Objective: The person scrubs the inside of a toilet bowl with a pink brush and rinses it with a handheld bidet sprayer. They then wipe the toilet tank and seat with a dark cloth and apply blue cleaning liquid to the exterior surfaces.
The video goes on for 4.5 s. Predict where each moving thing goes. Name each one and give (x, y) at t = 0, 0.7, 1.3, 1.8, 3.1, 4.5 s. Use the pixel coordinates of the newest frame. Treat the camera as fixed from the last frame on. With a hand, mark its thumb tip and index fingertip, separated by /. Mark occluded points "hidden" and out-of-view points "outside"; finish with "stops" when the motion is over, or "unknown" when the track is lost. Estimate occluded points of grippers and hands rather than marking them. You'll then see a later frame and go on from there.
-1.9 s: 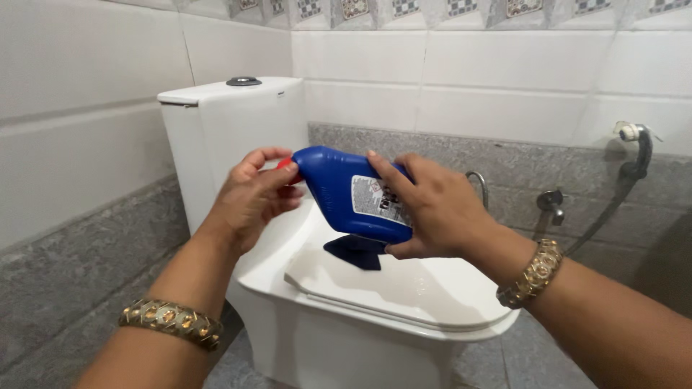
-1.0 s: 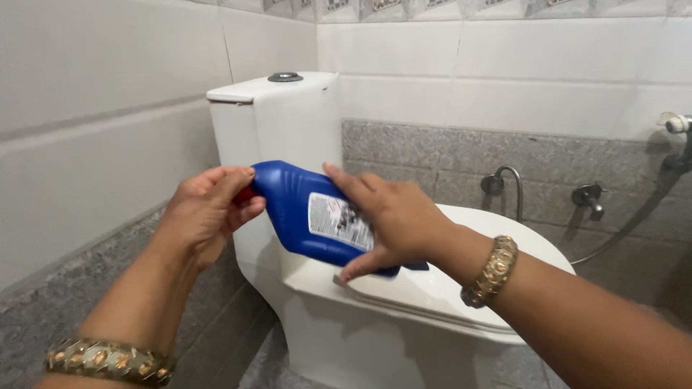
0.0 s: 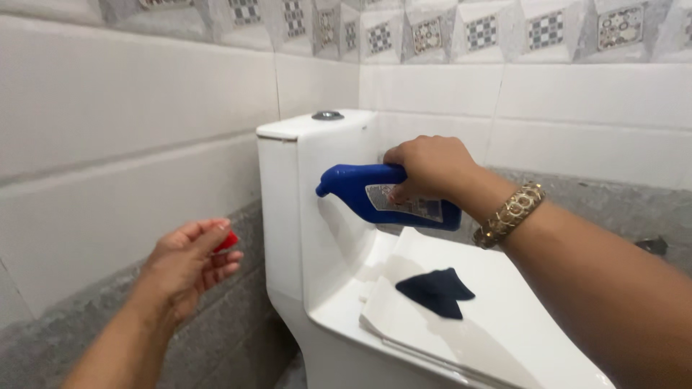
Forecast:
blue toilet cleaner bottle: (394, 197) (404, 173) (411, 158) (404, 167) (515, 244) (617, 322)
red bottle cap: (226, 240) (248, 251) (259, 253) (260, 251) (326, 250) (419, 295)
left hand: (223, 221)/(230, 226) (249, 233)/(255, 239) (262, 237)/(265, 245) (266, 240)/(269, 246) (334, 245)/(334, 248) (435, 303)/(435, 284)
right hand: (397, 202)/(388, 171) (401, 172)/(407, 146) (404, 158)/(408, 129) (403, 166)/(401, 139) (507, 235)/(505, 216) (610, 325)/(600, 281)

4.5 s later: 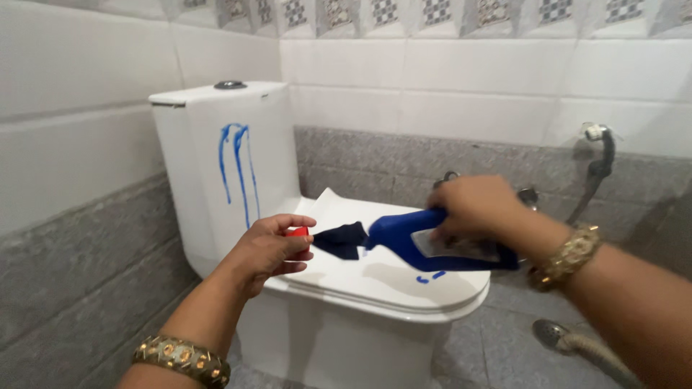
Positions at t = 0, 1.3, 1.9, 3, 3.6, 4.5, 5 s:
blue toilet cleaner bottle: (446, 241) (336, 347) (350, 353) outside outside outside outside
red bottle cap: (299, 237) (289, 353) outside (267, 371) outside (369, 373) (494, 364)
left hand: (310, 240)/(315, 228) (311, 343)/(318, 324) (329, 382)/(328, 369) (285, 355)/(286, 341) (338, 366)/(338, 353) (370, 372)/(371, 348) (478, 371)/(485, 347)
right hand: (439, 242)/(438, 213) (347, 342)/(350, 345) (370, 357)/(372, 362) (370, 383)/(367, 366) outside/(387, 381) outside/(390, 385) outside/(466, 363)

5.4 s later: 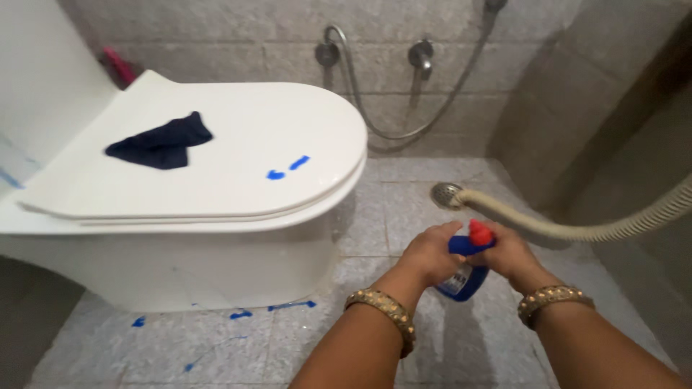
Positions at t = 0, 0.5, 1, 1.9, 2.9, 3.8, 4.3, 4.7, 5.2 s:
blue toilet cleaner bottle: (463, 270) (556, 292) (557, 314) (557, 314) hidden hidden hidden hidden hidden
red bottle cap: (480, 232) (583, 276) (582, 284) (578, 311) hidden hidden hidden hidden hidden
dark navy cloth: (161, 143) (161, 143) (161, 143) (161, 143) (152, 134) (311, 162) (212, 159) (295, 143) (139, 158)
left hand: (462, 259)/(463, 227) (524, 274)/(515, 244) (520, 273)/(509, 244) (366, 193)/(362, 167) (146, 173)/(121, 140) (166, 179)/(152, 158) (214, 169)/(221, 167) (289, 161)/(287, 146) (131, 197)/(156, 175)
right hand: (467, 261)/(470, 228) (557, 284)/(581, 281) (555, 272)/(587, 258) (394, 198)/(417, 165) (131, 153)/(147, 126) (314, 157)/(327, 173) (190, 212)/(191, 188) (278, 188)/(283, 157) (105, 221)/(114, 171)

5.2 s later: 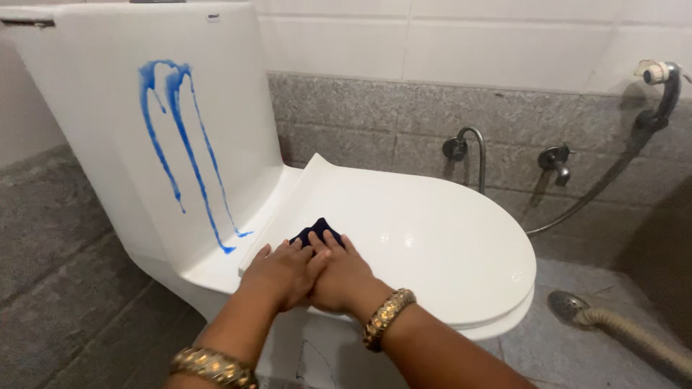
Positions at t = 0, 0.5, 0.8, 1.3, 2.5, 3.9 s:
dark navy cloth: (318, 236) (492, 213) (448, 196) (328, 184) (505, 210) (320, 199)
left hand: (313, 275)/(329, 253) (508, 233)/(491, 225) (453, 213)/(434, 216) (343, 202)/(321, 209) (533, 237)/(494, 222) (338, 212)/(319, 205)
right hand: (291, 295)/(299, 245) (474, 247)/(472, 220) (427, 231)/(430, 204) (319, 218)/(312, 194) (489, 248)/(488, 213) (313, 230)/(315, 200)

